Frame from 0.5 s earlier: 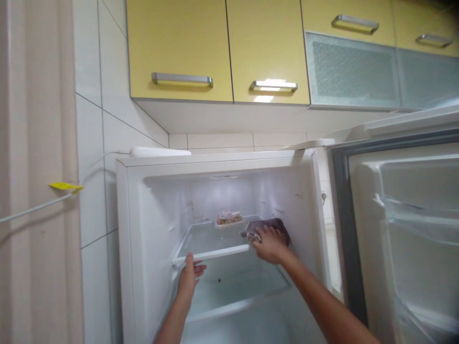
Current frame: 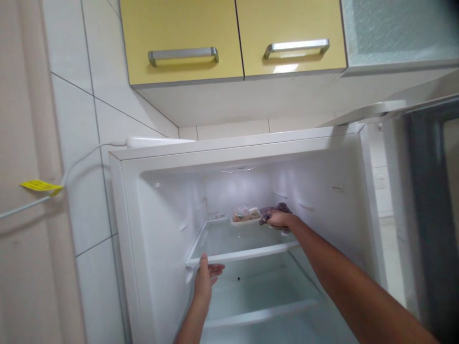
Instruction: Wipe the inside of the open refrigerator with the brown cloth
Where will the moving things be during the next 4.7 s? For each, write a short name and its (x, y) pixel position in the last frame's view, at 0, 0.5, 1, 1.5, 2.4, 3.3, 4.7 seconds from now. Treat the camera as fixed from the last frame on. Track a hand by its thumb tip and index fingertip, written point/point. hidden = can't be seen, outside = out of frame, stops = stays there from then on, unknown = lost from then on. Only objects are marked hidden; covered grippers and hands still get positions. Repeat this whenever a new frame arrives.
brown patterned cloth: (276, 215) (282, 222) (235, 245) (216, 259) (214, 226) hidden hidden
left hand: (204, 250)/(218, 263) (205, 252)/(218, 266) (231, 302)/(234, 322) (226, 245)/(228, 241) (231, 226)/(228, 221) unknown
right hand: (262, 219)/(264, 217) (269, 230)/(274, 225) (219, 259)/(221, 246) (247, 240)/(248, 229) (295, 239)/(290, 236) stops

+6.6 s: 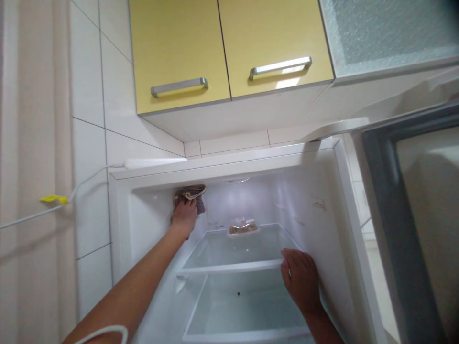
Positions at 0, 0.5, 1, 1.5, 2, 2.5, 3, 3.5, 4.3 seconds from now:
brown patterned cloth: (189, 201) (202, 205) (188, 213) (169, 205) (191, 208) (204, 210) (215, 207) (262, 194) (216, 213)
left hand: (194, 214)/(197, 211) (211, 220)/(210, 215) (193, 224)/(196, 226) (173, 224)/(181, 220) unknown

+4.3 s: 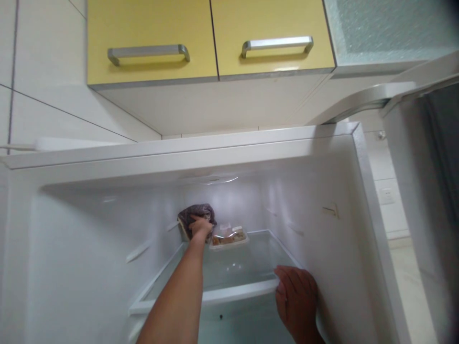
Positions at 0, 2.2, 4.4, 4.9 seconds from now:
brown patterned cloth: (196, 220) (196, 223) (228, 212) (236, 240)
left hand: (208, 225)/(193, 212) (202, 227)/(197, 227) (225, 204)/(225, 198) (240, 254)/(240, 239)
right hand: (283, 284)/(274, 274) (282, 285)/(275, 275) (280, 280)/(272, 270) (229, 270)/(243, 229)

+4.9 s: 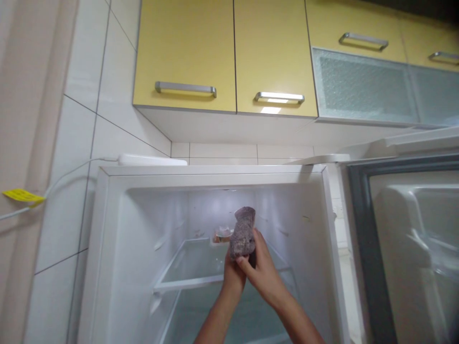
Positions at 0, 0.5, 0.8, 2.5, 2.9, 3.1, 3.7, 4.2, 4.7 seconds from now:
brown patterned cloth: (243, 235) (240, 237) (252, 222) (265, 221) (261, 223) (267, 228) (287, 239) (264, 222) hidden
left hand: (247, 245)/(244, 236) (249, 250)/(249, 238) (243, 278)/(250, 248) (197, 283)/(200, 274) (197, 284)/(201, 275) (196, 284)/(200, 275) (198, 287)/(199, 275) stops
right hand: (239, 256)/(249, 228) (235, 265)/(242, 234) (261, 225)/(254, 209) (249, 236)/(249, 228) (250, 236)/(250, 230) (253, 243)/(252, 235) (272, 267)/(270, 245) (258, 236)/(252, 227) unknown

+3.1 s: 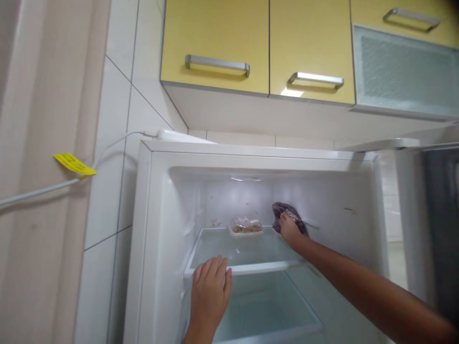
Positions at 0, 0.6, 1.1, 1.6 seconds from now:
brown patterned cloth: (288, 219) (315, 230) (284, 213) hidden
right hand: (274, 234)/(271, 225) (299, 258)/(294, 236) (277, 227)/(270, 218) unknown

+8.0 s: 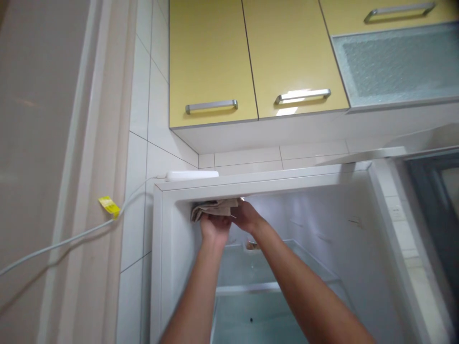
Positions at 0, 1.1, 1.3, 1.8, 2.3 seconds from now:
brown patterned cloth: (214, 208) (225, 201) (227, 202) (219, 204) (224, 206)
left hand: (210, 209)/(215, 206) (218, 196)/(222, 190) (219, 196)/(223, 190) (201, 194)/(205, 186) (224, 189)/(221, 193)
right hand: (230, 198)/(229, 200) (309, 289)/(299, 276) (308, 288)/(298, 276) (311, 292)/(299, 276) (317, 301)/(300, 274)

